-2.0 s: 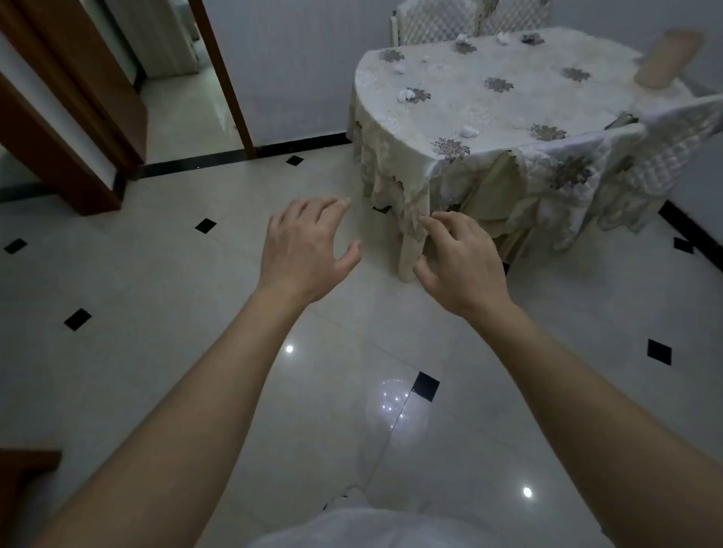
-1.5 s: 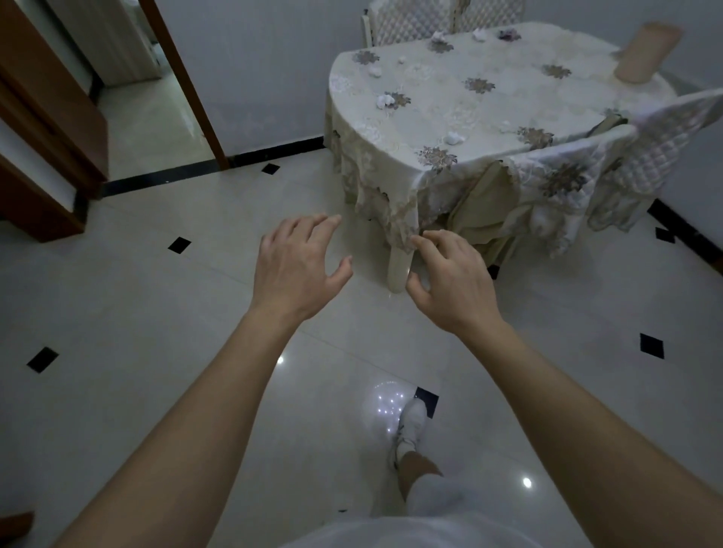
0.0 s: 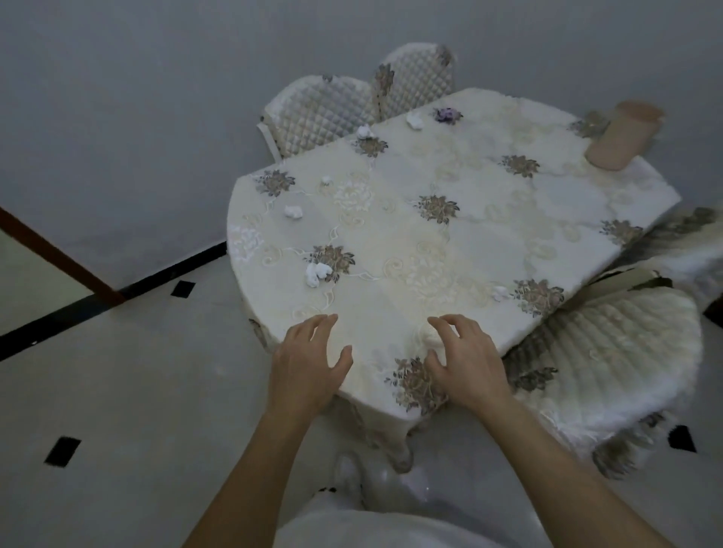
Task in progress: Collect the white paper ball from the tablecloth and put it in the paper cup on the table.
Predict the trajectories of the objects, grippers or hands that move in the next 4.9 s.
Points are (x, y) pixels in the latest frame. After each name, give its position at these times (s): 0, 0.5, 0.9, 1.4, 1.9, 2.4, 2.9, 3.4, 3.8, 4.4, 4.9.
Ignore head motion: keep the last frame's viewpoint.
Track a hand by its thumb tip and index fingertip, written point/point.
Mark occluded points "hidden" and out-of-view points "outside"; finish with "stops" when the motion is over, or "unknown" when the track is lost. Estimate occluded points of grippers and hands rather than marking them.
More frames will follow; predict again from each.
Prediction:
white crumpled paper ball: (429, 340) (429, 340) (429, 340) (443, 336) (438, 323) (441, 250) (493, 265) (648, 383) outside outside outside
small white crumpled paper ball: (499, 294) (499, 294) (499, 294) (497, 293) (493, 293) (495, 256) (565, 306) outside outside outside outside
left hand: (345, 351)/(331, 322) (376, 303)/(369, 284) (441, 323)/(436, 301) (444, 343)/(444, 328) (434, 327)/(432, 320) (449, 253)/(443, 248) (498, 275)/(495, 274) (653, 401)/(647, 390) outside outside outside
right hand: (433, 356)/(435, 327) (449, 321)/(454, 301) (495, 303)/(503, 289) (492, 297)/(498, 287) (490, 294)/(490, 297) (490, 254)/(487, 263) (556, 302)/(551, 321) outside outside outside outside

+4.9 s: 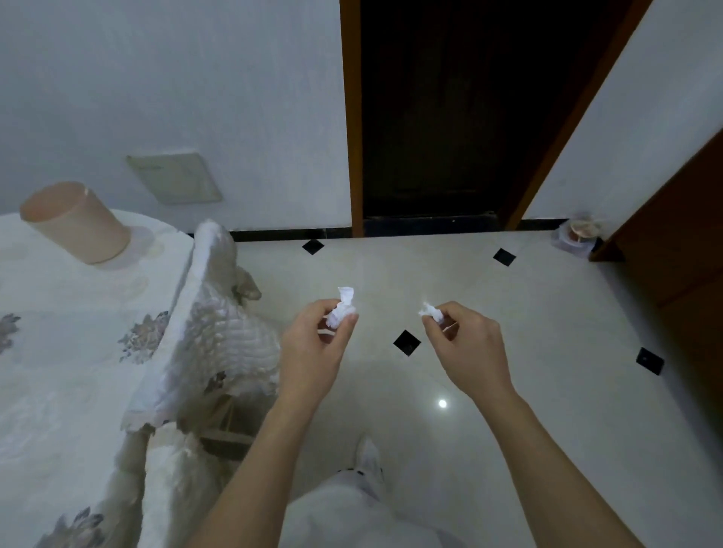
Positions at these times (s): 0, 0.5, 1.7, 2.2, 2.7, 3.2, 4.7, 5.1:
white crumpled paper ball: (341, 308) (330, 180) (193, 98) (85, 92) (22, 127) (23, 160) hidden hidden
small white crumpled paper ball: (430, 312) (393, 190) (238, 93) (129, 89) (45, 126) (11, 154) hidden hidden
left hand: (349, 316)/(343, 309) (337, 184)/(332, 181) (199, 98)/(196, 100) (92, 91)/(87, 93) (29, 122)/(23, 130) (30, 156)/(23, 163) (121, 157)/(120, 171) (225, 165)/(234, 171)
right hand: (427, 313)/(437, 337) (388, 190)/(394, 204) (235, 95)/(247, 100) (129, 92)/(142, 92) (49, 127)/(58, 127) (15, 152)/(21, 154) (92, 172)/(73, 185) (174, 175)/(165, 189)

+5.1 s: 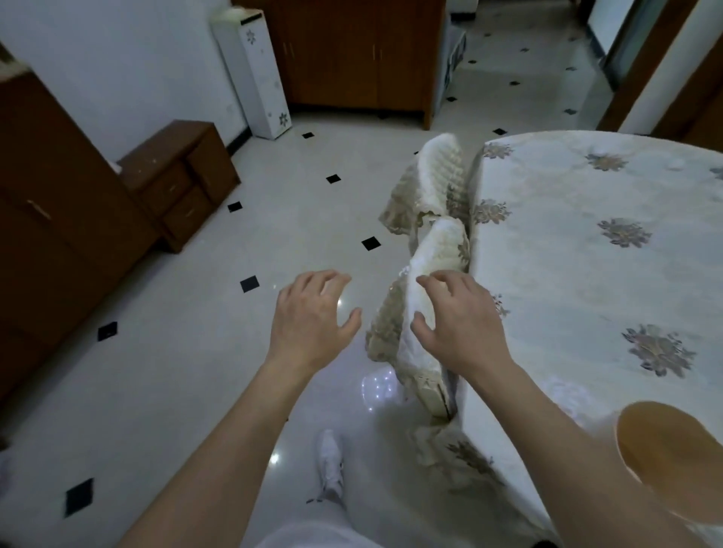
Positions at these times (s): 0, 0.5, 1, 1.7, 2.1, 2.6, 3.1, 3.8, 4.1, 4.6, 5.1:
left hand: (354, 310)/(343, 282) (276, 221)/(271, 205) (282, 180)/(280, 168) (334, 103)/(332, 97) (352, 82)/(351, 81) (380, 51)/(381, 51) (430, 44)/(433, 39) (538, 35)/(544, 33) (579, 37)/(588, 36) (644, 35)/(659, 33) (689, 65)/(703, 71)
right hand: (422, 315)/(426, 285) (321, 221)/(328, 199) (321, 186)/(327, 172) (361, 111)/(367, 103) (378, 93)/(384, 87) (398, 59)/(406, 57) (444, 56)/(453, 53) (546, 50)/(558, 50) (585, 50)/(598, 51) (639, 45)/(651, 50) (674, 79)/(683, 87)

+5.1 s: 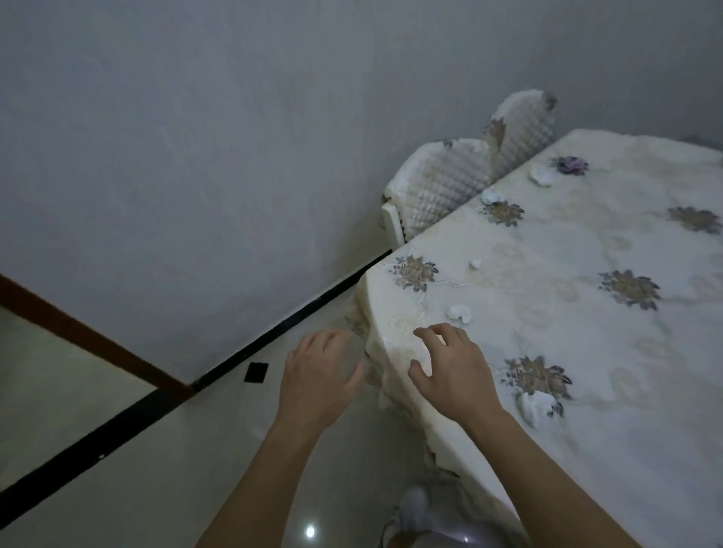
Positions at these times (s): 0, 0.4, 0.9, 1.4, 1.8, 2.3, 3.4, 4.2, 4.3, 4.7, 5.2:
white crumpled paper ball with a tail: (459, 314) (459, 314) (459, 314) (467, 319) (460, 326) (502, 312) (663, 371) outside outside hidden hidden
large white crumpled paper ball: (537, 407) (537, 407) (537, 407) (536, 407) (529, 397) (569, 366) outside outside outside hidden hidden
left hand: (359, 366)/(346, 343) (435, 301)/(425, 288) (465, 306)/(466, 291) (467, 317)/(476, 308) (456, 326)/(457, 320) (507, 313)/(504, 316) (669, 375)/(654, 380) outside outside unknown
right hand: (417, 366)/(420, 344) (498, 328)/(507, 308) (561, 393)/(581, 385) (519, 426)/(543, 404) (525, 398)/(538, 411) (562, 367)/(570, 366) (707, 490)/(718, 509) outside outside unknown

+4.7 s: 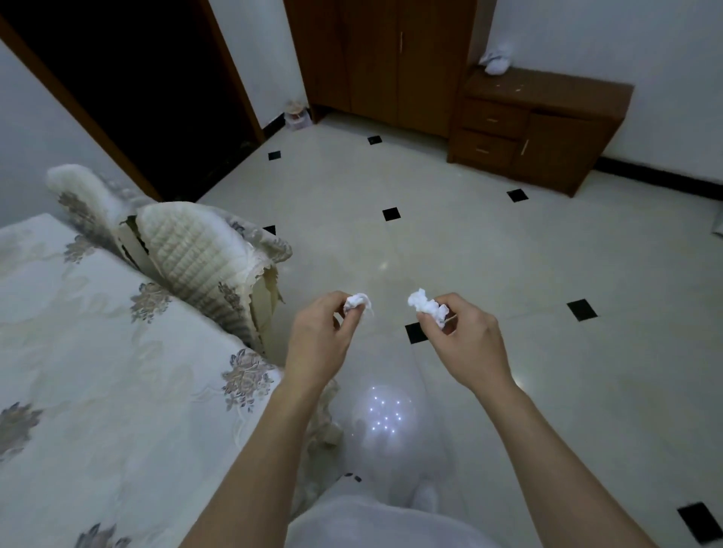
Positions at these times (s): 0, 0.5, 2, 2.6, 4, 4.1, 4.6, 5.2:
white crumpled paper ball with a tail: (357, 302) (353, 207) (226, 71) (128, 85) outside outside outside outside
large white crumpled paper ball: (428, 306) (414, 199) (250, 56) (148, 69) outside outside outside outside
left hand: (359, 304)/(355, 316) (356, 208)/(353, 219) (228, 71)/(232, 77) (129, 83)/(134, 89) outside outside outside outside
right hand: (425, 312)/(437, 325) (411, 208)/(418, 214) (250, 62)/(263, 67) (151, 76)/(156, 78) outside outside outside outside

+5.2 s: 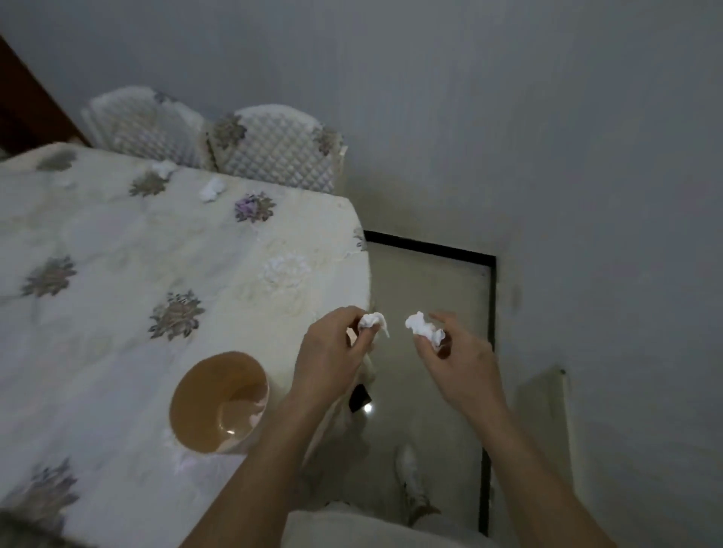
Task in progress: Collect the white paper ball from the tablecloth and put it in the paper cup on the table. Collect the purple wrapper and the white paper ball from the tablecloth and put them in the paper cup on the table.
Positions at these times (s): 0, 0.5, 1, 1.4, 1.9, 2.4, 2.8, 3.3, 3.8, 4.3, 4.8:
white crumpled paper ball with a tail: (373, 322) (228, 361) (195, 398) hidden hidden hidden hidden hidden hidden hidden hidden
large white crumpled paper ball: (425, 329) (288, 311) (210, 367) hidden hidden hidden hidden hidden hidden hidden hidden
left hand: (373, 324)/(370, 335) (233, 361)/(238, 363) (187, 407)/(179, 413) (186, 410)/(137, 388) (195, 366)/(158, 344) (305, 303)/(289, 276) (372, 299)/(360, 270) (406, 232)/(391, 216) (426, 162)/(411, 148) (398, 110)/(382, 104) (340, 74)/(324, 71)
right hand: (419, 337)/(426, 321) (286, 316)/(287, 307) (216, 376)/(209, 358) (223, 395)/(198, 364) (231, 352)/(212, 323) (364, 298)/(365, 269) (444, 307)/(451, 280) (450, 242)/(452, 220) (464, 161)/(464, 151) (426, 118)/(423, 108) (370, 83)/(364, 75)

